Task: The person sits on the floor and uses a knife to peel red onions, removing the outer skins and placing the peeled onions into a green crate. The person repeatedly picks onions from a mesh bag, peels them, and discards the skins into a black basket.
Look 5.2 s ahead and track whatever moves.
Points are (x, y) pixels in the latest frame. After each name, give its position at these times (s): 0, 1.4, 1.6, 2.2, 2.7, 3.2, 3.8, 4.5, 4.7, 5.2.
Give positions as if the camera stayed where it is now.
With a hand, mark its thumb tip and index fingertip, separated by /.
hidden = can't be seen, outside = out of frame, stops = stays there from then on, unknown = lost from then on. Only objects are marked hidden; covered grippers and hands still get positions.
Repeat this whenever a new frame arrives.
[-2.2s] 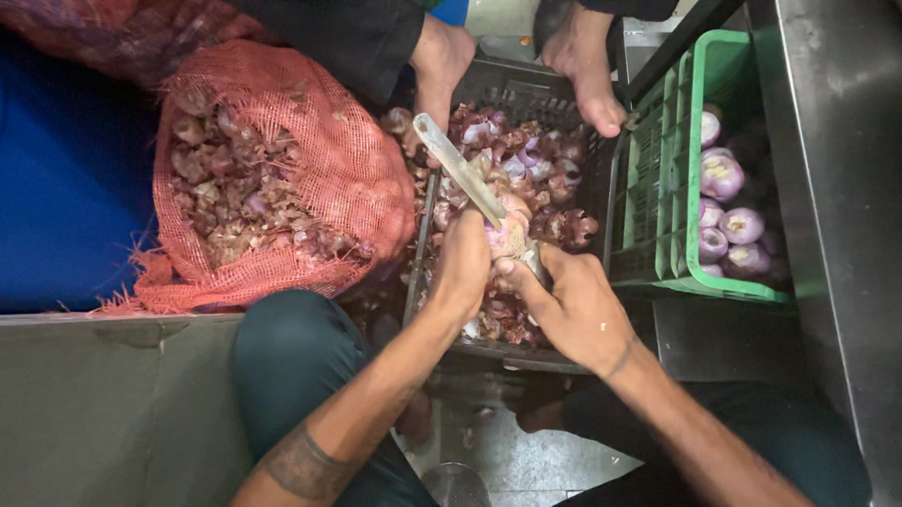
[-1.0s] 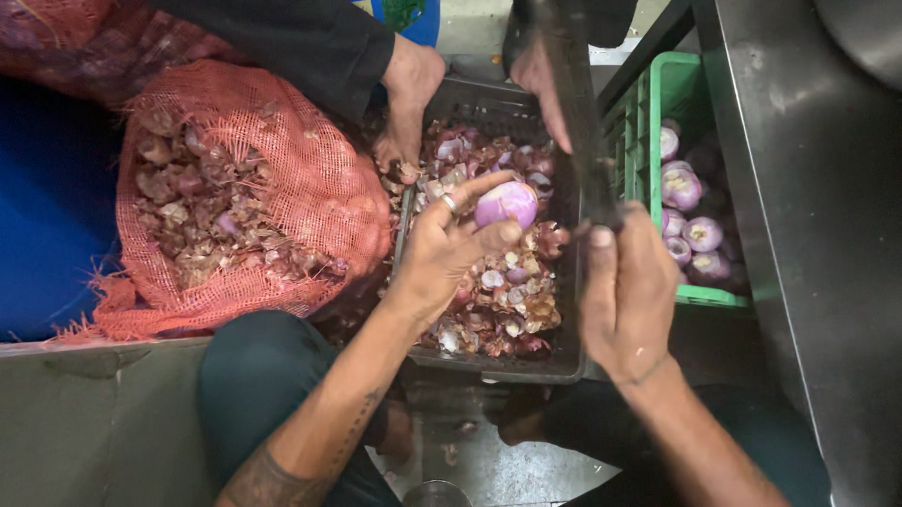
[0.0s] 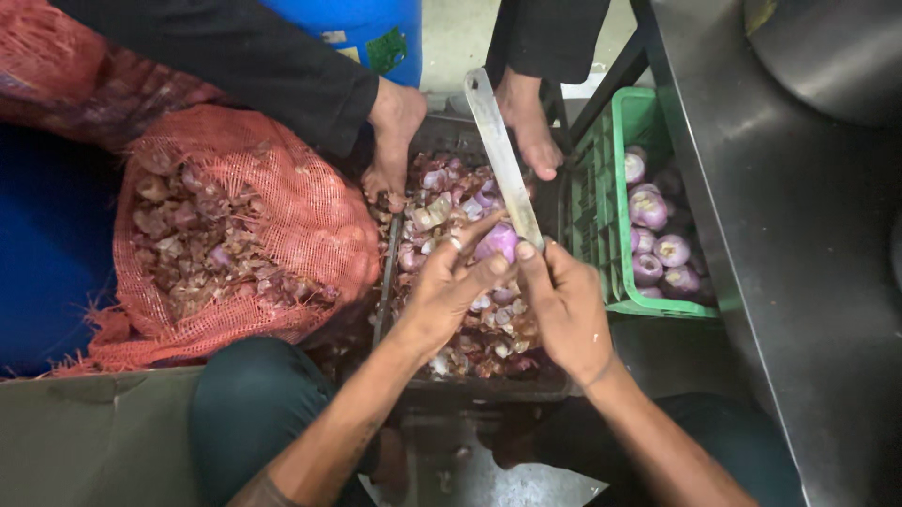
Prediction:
long steel knife with black handle: (510, 183) (524, 194) (560, 178) (598, 173) (598, 163) (522, 188) (514, 195) (507, 199) (486, 244) (556, 204)
purple-red onion: (496, 245) (513, 257) (518, 253) (519, 249) (498, 237) (483, 248) (494, 258) (510, 257) (488, 224) (462, 208)
left hand: (500, 262)/(502, 220) (515, 283)/(513, 238) (512, 273)/(520, 228) (501, 252)/(509, 222) (496, 246)/(503, 215) (485, 277)/(481, 231) (488, 271)/(498, 236) (489, 254)/(512, 226) (467, 227)/(497, 218) (437, 200)/(475, 203)
right hand: (524, 250)/(521, 278) (552, 268)/(555, 258) (554, 262)/(556, 243) (582, 242)/(601, 244) (584, 243)/(602, 239) (535, 260)/(533, 247) (524, 262)/(522, 246) (533, 249)/(534, 270) (526, 274)/(513, 288) (586, 240)/(596, 296)

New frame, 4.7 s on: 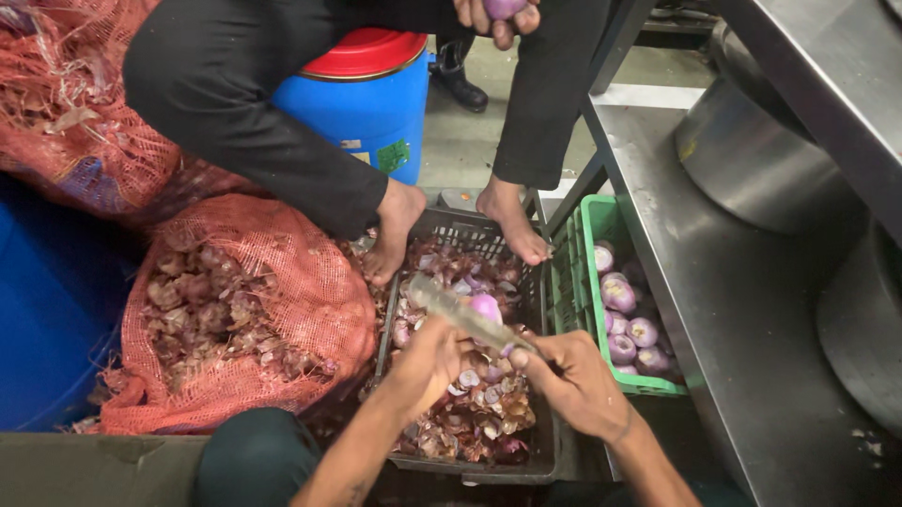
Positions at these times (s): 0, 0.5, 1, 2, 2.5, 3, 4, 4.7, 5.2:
long steel knife with black handle: (482, 328) (540, 296) (529, 272) (509, 288) (532, 285) (546, 278) hidden hidden (437, 452)
purple-red onion: (483, 311) (465, 296) (490, 328) (487, 332) (492, 334) (480, 322) (486, 331) hidden hidden
left hand: (466, 313)/(491, 306) (442, 290)/(473, 292) (510, 359)/(481, 306) (504, 363)/(485, 307) (509, 362)/(484, 315) (475, 329)/(480, 304) (508, 350)/(497, 309) (676, 463)/(665, 440) unknown
right hand: (517, 355)/(505, 368) (567, 328)/(578, 378) (514, 327)/(516, 335) (515, 357)/(507, 328) (526, 347)/(525, 338) (528, 340)/(529, 307) (500, 390)/(506, 357) (450, 483)/(453, 441) (453, 485)/(481, 455)

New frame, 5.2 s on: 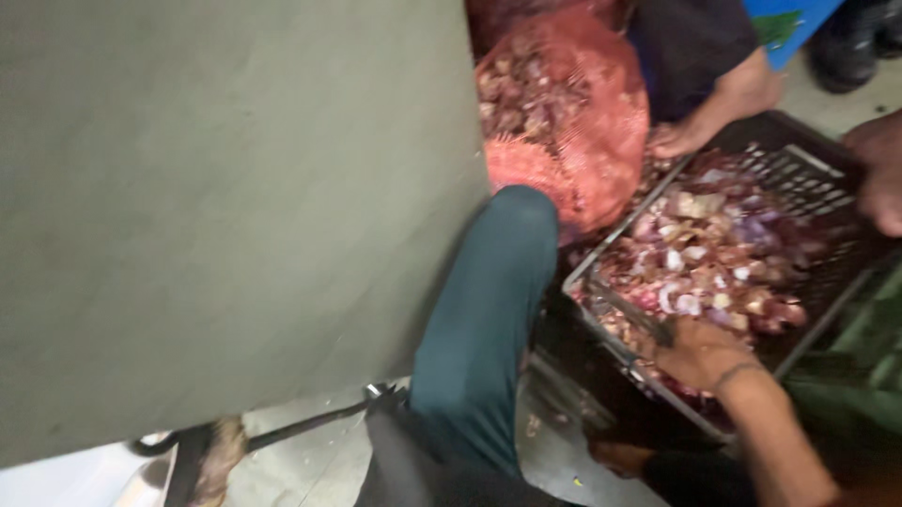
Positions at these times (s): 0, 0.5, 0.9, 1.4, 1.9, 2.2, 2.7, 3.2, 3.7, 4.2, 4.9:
long steel knife with black handle: (641, 318) (652, 321) (661, 324) (676, 320) (748, 317) (816, 281) (850, 197) (874, 200) (901, 208) (864, 194) (856, 178)
small pinkish red onion: hidden hidden hidden hidden (590, 143) (755, 189) (786, 238) (826, 236) (814, 214) (832, 231) (840, 232)
right hand: (645, 348)/(678, 349) (676, 343)/(701, 335) (674, 341)/(692, 334) (694, 344)/(718, 339) (760, 345)/(785, 369) (836, 312)/(840, 336) (823, 244)/(849, 224) (849, 253)/(854, 244) outside/(881, 255) (837, 251)/(863, 270) (849, 232)/(809, 240)

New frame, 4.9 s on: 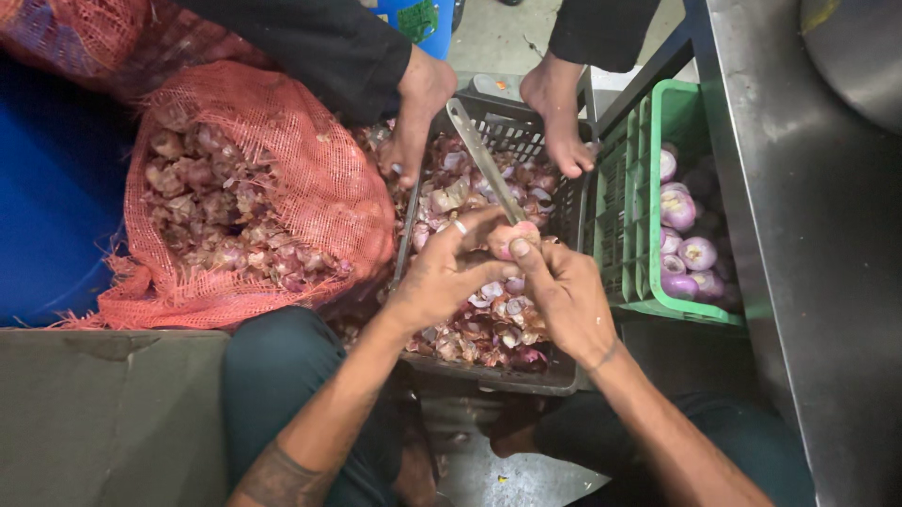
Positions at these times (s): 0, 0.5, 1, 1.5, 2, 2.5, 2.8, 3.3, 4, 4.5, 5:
long steel knife with black handle: (496, 183) (528, 170) (524, 187) (515, 185) (518, 178) (513, 178) (492, 178) (531, 169) (492, 203) (548, 191) (566, 194)
small pinkish red onion: (513, 241) (472, 213) (492, 230) (506, 240) (507, 239) (508, 237) (506, 235) (485, 230) (496, 253) (510, 257) (511, 248)
left hand: (510, 268)/(507, 208) (488, 239)/(459, 190) (478, 247)/(491, 205) (492, 261)/(503, 217) (497, 260)/(503, 217) (499, 258)/(505, 216) (506, 258)/(505, 210) (498, 257)/(490, 206) (505, 278)/(483, 239) (501, 268)/(508, 236) (497, 253)/(498, 228)
right hand: (516, 245)/(500, 251) (564, 225)/(556, 237) (517, 256)/(534, 252) (517, 253)/(536, 263) (518, 249)/(536, 261) (521, 241)/(526, 264) (527, 238)/(513, 261) (555, 229)/(542, 274) (523, 270)/(523, 251) (540, 258)/(537, 252) (546, 249)/(545, 248)

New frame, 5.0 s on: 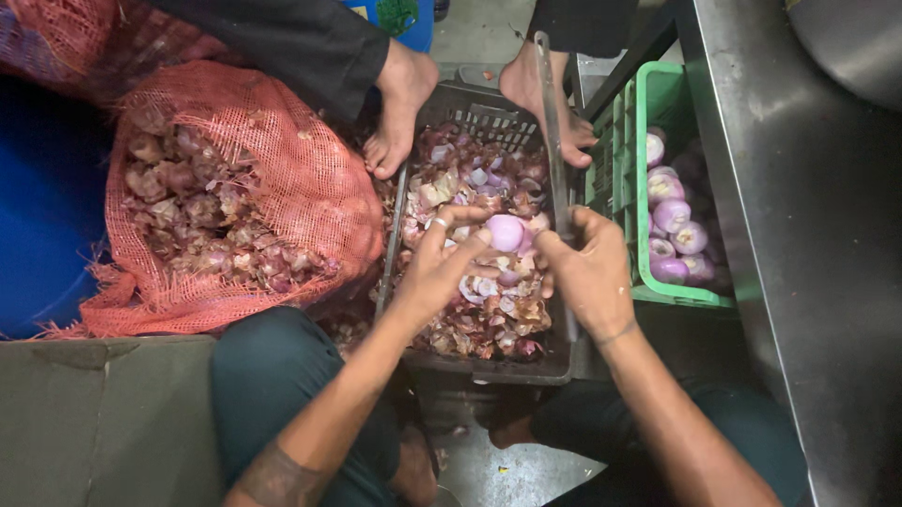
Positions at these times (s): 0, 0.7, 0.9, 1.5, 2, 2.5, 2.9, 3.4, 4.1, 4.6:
long steel knife with black handle: (557, 176) (592, 163) (584, 162) (540, 233) (503, 275) (467, 316) (472, 315) (471, 318) (461, 321) (481, 272)
small pinkish red onion: (505, 234) (485, 240) (476, 248) (474, 231) (694, 260) stops
red mesh onion sack: (240, 197) (240, 197) (240, 197) (240, 197) (240, 197) (220, 202) (211, 223) (239, 197) stops
left hand: (489, 239)/(489, 213) (475, 230)/(496, 215) (485, 246)/(496, 215) (481, 226)/(487, 201) (618, 223)/(576, 147) (288, 157)/(270, 156) (322, 183)/(325, 177) (206, 148)/(180, 146) (231, 153)/(207, 131) (246, 158)/(268, 151)
right hand: (538, 232)/(537, 232) (567, 221)/(568, 228) (565, 221)/(567, 226) (537, 271)/(561, 269) (481, 348)/(490, 323) (473, 345)/(506, 330) (480, 342)/(518, 339) (481, 346)/(510, 325) (470, 349)/(504, 331) (509, 289)/(528, 301)

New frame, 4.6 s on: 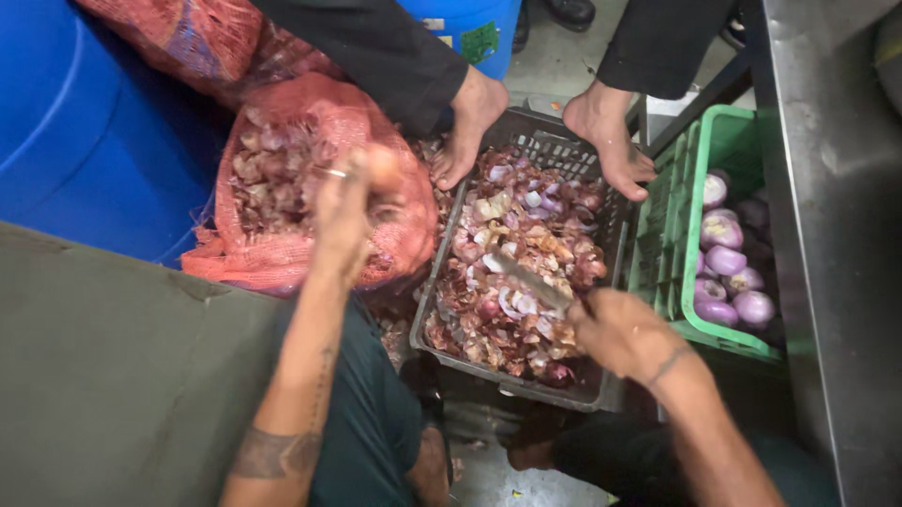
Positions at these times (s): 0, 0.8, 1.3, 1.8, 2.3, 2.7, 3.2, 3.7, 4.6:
long steel knife with black handle: (543, 290) (564, 205) (561, 198) (559, 199) (551, 196) (556, 183) (553, 215) (564, 208) (549, 188)
orange-red onion: (378, 168) (554, 252) (555, 247) (559, 249) (563, 258) (526, 229) (525, 232) (561, 254) (560, 254)
left hand: (358, 158)/(373, 155) (536, 264)/(564, 228) (537, 259)/(564, 226) (545, 262)/(567, 233) (555, 269)/(566, 231) (541, 247)/(517, 205) (520, 237)/(531, 216) (550, 268)/(566, 235) (557, 275)/(565, 237)
right hand: (569, 310)/(586, 325) (556, 286)/(585, 274) (556, 281)/(586, 280) (558, 279)/(565, 265) (574, 260)/(566, 257) (590, 251)/(579, 249) (616, 261)/(627, 272) (573, 278)/(585, 270) (572, 264)/(568, 285)

